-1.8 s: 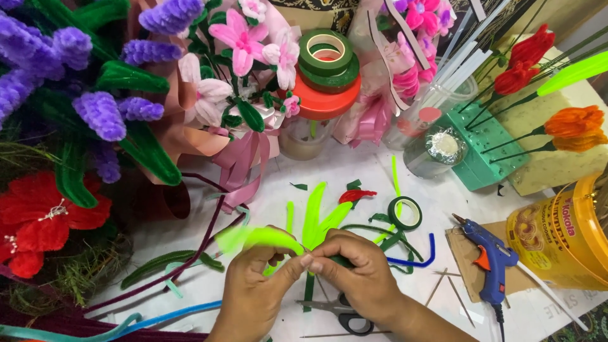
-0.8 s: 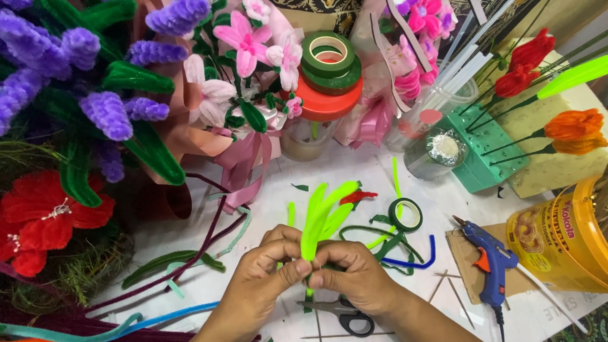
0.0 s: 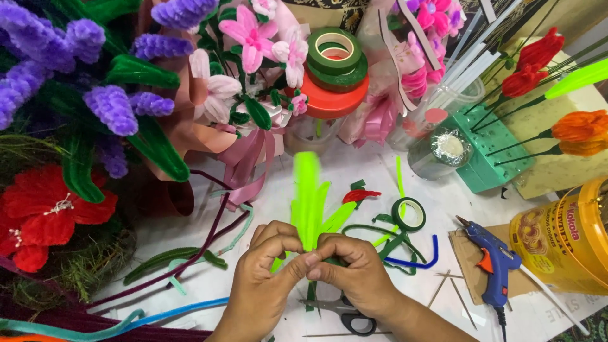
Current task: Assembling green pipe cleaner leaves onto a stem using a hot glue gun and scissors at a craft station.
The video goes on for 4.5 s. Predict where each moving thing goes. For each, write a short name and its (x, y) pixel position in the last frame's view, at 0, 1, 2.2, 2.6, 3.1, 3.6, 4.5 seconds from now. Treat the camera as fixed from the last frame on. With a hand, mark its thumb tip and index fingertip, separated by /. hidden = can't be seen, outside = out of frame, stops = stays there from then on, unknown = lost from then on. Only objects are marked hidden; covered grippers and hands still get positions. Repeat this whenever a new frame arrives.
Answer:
lime green pipe cleaner leaf on a stem: (308, 214) (311, 213) (286, 214) (315, 228) (257, 210) (293, 177) (276, 176)
small roll of green floral tape: (409, 214) (409, 214) (409, 214) (409, 214) (409, 214) (402, 213) (374, 214)
left hand: (315, 256)/(306, 258) (311, 253)/(308, 260) (308, 250)/(302, 257) (325, 259)/(316, 272) (286, 237)/(288, 241) (302, 247)/(295, 250) (307, 251)/(303, 259)
right hand: (307, 271)/(312, 268) (310, 277)/(309, 266) (324, 247)/(314, 231) (332, 252)/(327, 223) (302, 280)/(298, 286) (316, 271)/(313, 278) (311, 267)/(317, 269)

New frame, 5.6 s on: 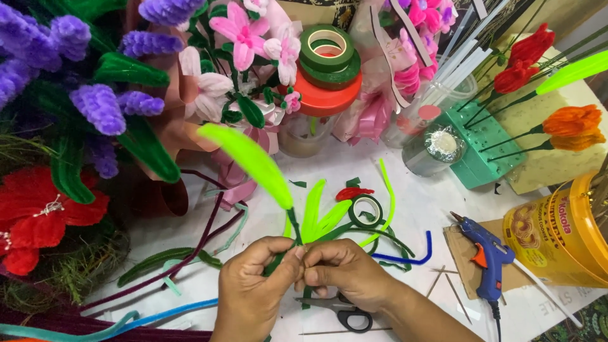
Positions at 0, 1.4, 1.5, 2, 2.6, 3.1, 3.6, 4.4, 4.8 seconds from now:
lime green pipe cleaner leaf on a stem: (275, 185) (261, 184) (252, 182) (317, 160) (268, 180) (305, 148) (323, 175) (311, 139) (298, 156)
left hand: (300, 255)/(297, 251) (301, 247)/(307, 254) (300, 246)/(308, 234) (303, 249)/(307, 247) (302, 249)/(302, 249) (311, 265)/(312, 244) (316, 264)/(316, 255) (310, 256)/(313, 254) (318, 263)/(316, 254)
right hand: (304, 275)/(306, 280) (305, 264)/(300, 263) (308, 258)/(306, 261) (308, 260)/(315, 256) (308, 262)/(303, 251) (323, 265)/(325, 263) (312, 267)/(327, 258) (317, 266)/(322, 259) (313, 262)/(326, 257)

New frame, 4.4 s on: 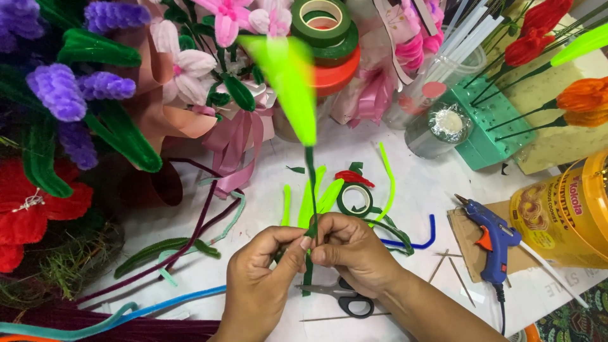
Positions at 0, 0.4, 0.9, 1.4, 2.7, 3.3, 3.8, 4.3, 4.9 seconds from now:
lime green pipe cleaner leaf on a stem: (304, 122) (291, 140) (263, 134) (314, 143) (347, 171) (365, 160) (320, 155) (209, 197) (186, 297)
left hand: (306, 245)/(309, 242) (314, 251)/(313, 242) (300, 239)/(301, 241) (311, 249)/(313, 254) (332, 271)/(332, 282) (330, 267)/(329, 275) (340, 268)/(335, 273) (332, 266)/(336, 258) (339, 277)/(331, 267)
right hand: (313, 255)/(318, 247) (310, 250)/(323, 245) (305, 250)/(301, 249) (318, 261)/(309, 219) (328, 239)/(342, 234) (334, 229)/(344, 224) (334, 230)/(331, 206) (334, 270)/(332, 260) (343, 273)/(339, 274)

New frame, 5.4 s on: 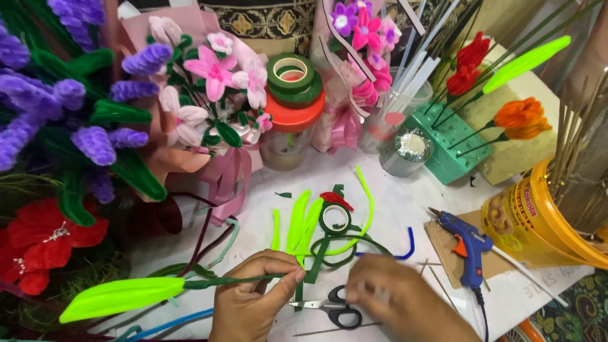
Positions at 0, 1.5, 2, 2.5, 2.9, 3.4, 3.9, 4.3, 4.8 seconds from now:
lime green pipe cleaner leaf on a stem: (163, 290) (169, 278) (181, 279) (179, 279) (171, 287) (179, 288) (186, 287) (188, 291) (192, 294)
black-handled scissors: (331, 306) (361, 273) (349, 273) (343, 294) (328, 306) stops
blue hot glue gun: (469, 238) (469, 238) (469, 238) (469, 238) (469, 238) (469, 243) (459, 261) (393, 284) (388, 285)
right hand: (348, 293)/(350, 298) (374, 302)/(373, 265) (360, 297)/(365, 269) (359, 311)/(362, 301) (400, 282)/(391, 270) (465, 259)/(480, 259) (459, 294)/(438, 274) (390, 300)/(380, 284) (385, 300)/(378, 288)

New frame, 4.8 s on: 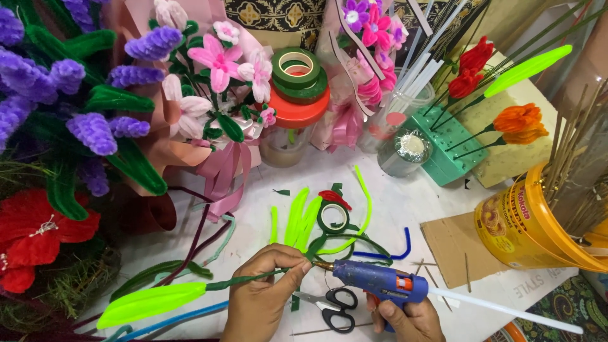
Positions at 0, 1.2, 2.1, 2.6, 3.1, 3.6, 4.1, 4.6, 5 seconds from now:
lime green pipe cleaner leaf on a stem: (188, 292) (183, 286) (184, 277) (194, 266) (194, 267) (198, 268) (204, 288) (206, 269) (201, 263)
black-handled scissors: (327, 305) (327, 305) (354, 301) (366, 283) (364, 282) (370, 288) (365, 294) (373, 285) (356, 288)
blue hot glue gun: (386, 284) (452, 237) (448, 241) stops
left hand: (308, 266)/(305, 265) (308, 273)/(306, 273) (310, 272)/(306, 273) (315, 279)/(307, 283) (316, 279)/(308, 280) (318, 280)/(311, 283) (325, 286)/(320, 287) (320, 283)/(314, 285) (311, 272)/(308, 281)
right hand: (381, 298)/(373, 287) (456, 239)/(446, 254) (360, 312)/(351, 290) (375, 287)/(367, 275) (374, 290)/(366, 276) (373, 299)/(362, 283) (371, 302)/(356, 304) (379, 284)/(363, 296) (361, 296)/(357, 277)

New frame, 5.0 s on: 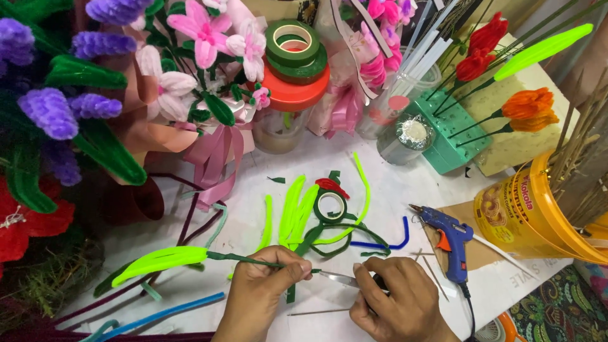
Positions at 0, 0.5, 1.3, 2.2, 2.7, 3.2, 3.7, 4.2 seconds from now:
lime green pipe cleaner leaf on a stem: (192, 255) (199, 251) (200, 248) (195, 248) (201, 254) (203, 247) (265, 248) (292, 251)
left hand: (308, 264)/(305, 273) (313, 268)/(308, 273) (315, 271)/(311, 276) (309, 268)/(304, 271) (316, 272)/(312, 276) (315, 273)/(312, 276) (333, 314)/(327, 316) (313, 287)/(312, 244)
right hand: (361, 289)/(356, 270) (360, 287)/(345, 271) (362, 289)/(349, 270) (343, 300)/(334, 275) (322, 274)/(328, 271) (312, 295)/(322, 264) (332, 290)/(318, 256) (299, 288)/(309, 285)

